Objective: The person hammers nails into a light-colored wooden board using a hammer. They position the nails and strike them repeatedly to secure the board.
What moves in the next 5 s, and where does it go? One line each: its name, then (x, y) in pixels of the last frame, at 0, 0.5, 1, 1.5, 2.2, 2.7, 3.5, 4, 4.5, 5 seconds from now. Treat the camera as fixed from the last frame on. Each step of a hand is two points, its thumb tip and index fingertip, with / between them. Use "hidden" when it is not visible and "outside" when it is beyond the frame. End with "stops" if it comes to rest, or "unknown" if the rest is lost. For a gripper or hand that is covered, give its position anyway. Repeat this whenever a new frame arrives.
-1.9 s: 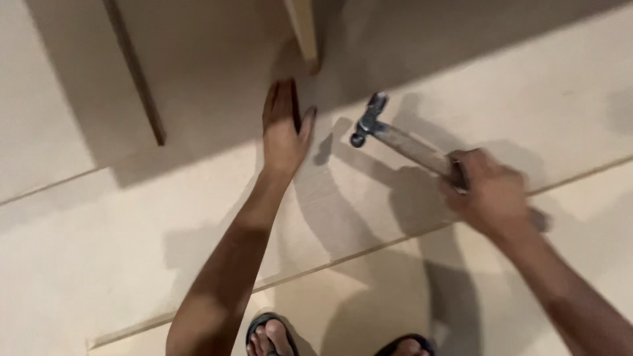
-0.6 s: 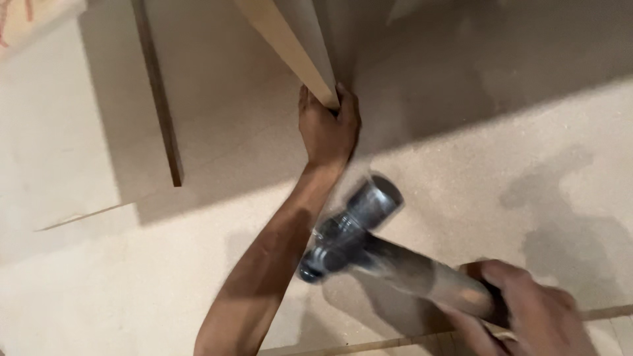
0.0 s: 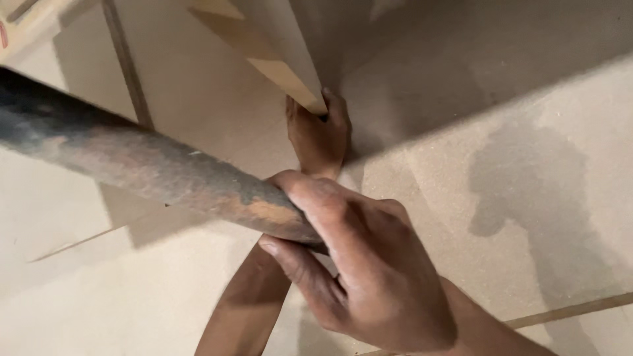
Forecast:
ball-peen hammer with wooden handle: (124, 158) (113, 156) (94, 150) (117, 157) (413, 128) (359, 81) (124, 188) (85, 160) (65, 160) (119, 232)
left hand: (329, 92)/(322, 90) (325, 94)/(320, 97) (337, 87)/(324, 83) (342, 89)/(327, 78) (337, 95)/(334, 100) (337, 97)/(332, 98) (340, 98)/(327, 89) (341, 105)/(331, 99) (342, 102)/(336, 100) (339, 100)/(338, 106)
right hand: (269, 244)/(286, 188) (243, 249)/(259, 189) (240, 245)/(253, 176) (271, 257)/(281, 205) (386, 231)/(380, 181) (378, 170)/(336, 141) (262, 241)/(287, 194) (246, 227)/(273, 182) (238, 226)/(269, 183) (256, 271)/(277, 227)

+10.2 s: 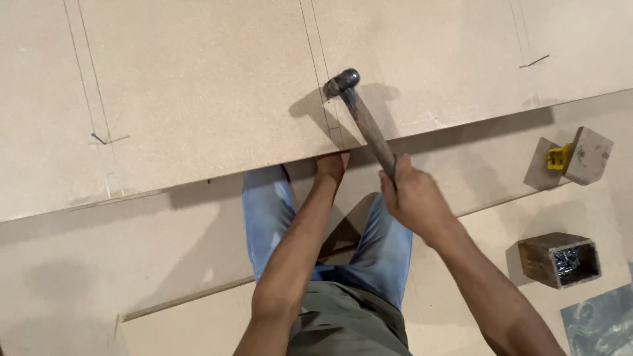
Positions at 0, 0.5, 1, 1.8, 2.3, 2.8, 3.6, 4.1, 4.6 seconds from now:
ball-peen hammer with wooden handle: (370, 131) (372, 126) (373, 121) (394, 122) (378, 126) (371, 122) (468, 263) (445, 273) (445, 273)
wooden box of nails: (561, 260) (561, 260) (561, 260) (561, 260) (561, 260) (561, 260) (561, 260) (582, 263) (524, 220)
small bunch of dark nails: hidden hidden hidden hidden hidden hidden (334, 190) (348, 205) (381, 201)
left hand: (348, 141)/(343, 132) (348, 138)/(343, 129) (346, 135)/(341, 124) (329, 132)/(333, 119) (350, 136)/(344, 126) (348, 137)/(344, 129) (347, 191)/(336, 195) (358, 195)/(357, 208) (392, 195)/(391, 195)
right hand: (383, 176)/(399, 170) (384, 175)/(397, 166) (387, 175)/(403, 156) (402, 187)/(423, 146) (391, 181)/(400, 136) (381, 175)/(382, 131) (455, 270)/(454, 279) (531, 251)/(560, 263) (483, 225)/(484, 226)

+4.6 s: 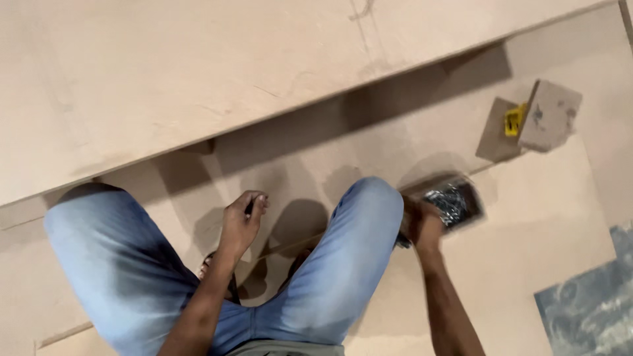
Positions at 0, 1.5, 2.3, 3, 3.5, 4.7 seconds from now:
ball-peen hammer with wooden handle: (403, 240) (380, 280) (19, 67) outside outside outside
wooden box of nails: (445, 205) (238, 154) stops
steel nail: hidden (196, 213) outside outside outside outside
small bunch of dark nails: (249, 207) hidden outside outside outside outside
left hand: (262, 197)/(266, 197) (182, 214)/(184, 207) outside outside outside outside
right hand: (413, 210)/(415, 210) (381, 256)/(385, 269) (104, 84)/(118, 82) outside outside outside

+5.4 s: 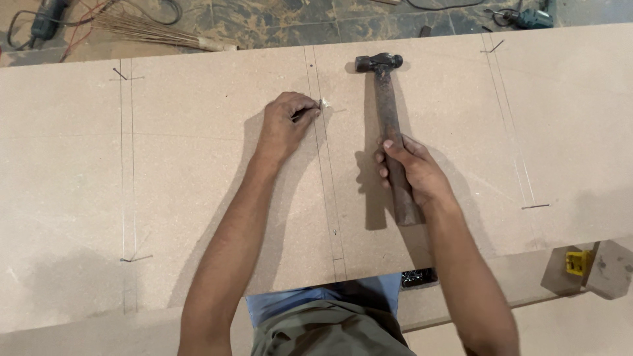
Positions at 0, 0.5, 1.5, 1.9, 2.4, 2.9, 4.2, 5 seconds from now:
ball-peen hammer with wooden handle: (392, 135) (399, 122) (393, 127) (389, 128) (410, 105) (461, 58) (546, 68) (517, 82)
steel nail: (320, 105) (321, 108) (321, 108) (321, 110) (323, 110) (324, 111) (319, 125) (319, 125)
left hand: (317, 115)/(316, 109) (317, 114)/(316, 109) (317, 115)/(315, 108) (316, 116)/(315, 109) (317, 117)/(315, 110) (319, 117)/(315, 111) (287, 151)/(288, 132) (291, 151)/(291, 133)
right hand: (384, 144)/(381, 146) (409, 161)/(421, 158) (410, 161)/(424, 153) (411, 159)/(425, 148) (420, 152)/(433, 137) (438, 137)/(450, 124) (462, 138)/(470, 129) (440, 154)/(457, 135)

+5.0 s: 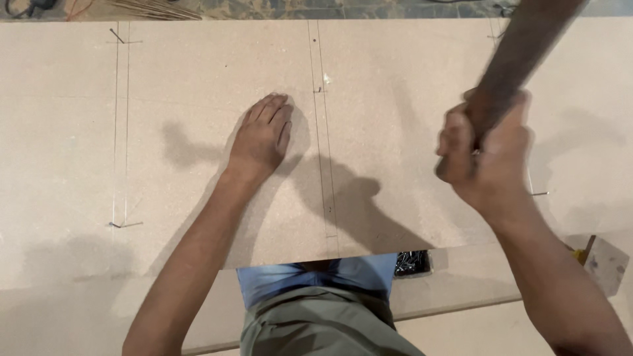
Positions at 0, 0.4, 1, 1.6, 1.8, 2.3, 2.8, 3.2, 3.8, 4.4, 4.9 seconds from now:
ball-peen hammer with wooden handle: (519, 54) (441, 69) (377, 112) (371, 128) (389, 96) (411, 77) (382, 100) (387, 97) (394, 159) stops
left hand: (288, 126)/(288, 108) (293, 149)/(294, 129) (299, 160)/(304, 141) (297, 160)/(302, 140) (297, 161)/(303, 142) (295, 161)/(301, 142) (298, 161)/(303, 141) (297, 158)/(302, 136) (313, 122)/(314, 94) (347, 233)/(351, 213) (352, 235)/(357, 215)
right hand: (438, 129)/(456, 112) (416, 142)/(431, 125) (399, 158)/(412, 142) (395, 155)/(408, 141) (403, 149)/(417, 135) (402, 145)/(420, 135) (398, 150)/(413, 142) (401, 149)/(417, 143) (462, 207)/(462, 200) (403, 254)/(402, 255) (451, 277)/(452, 274)

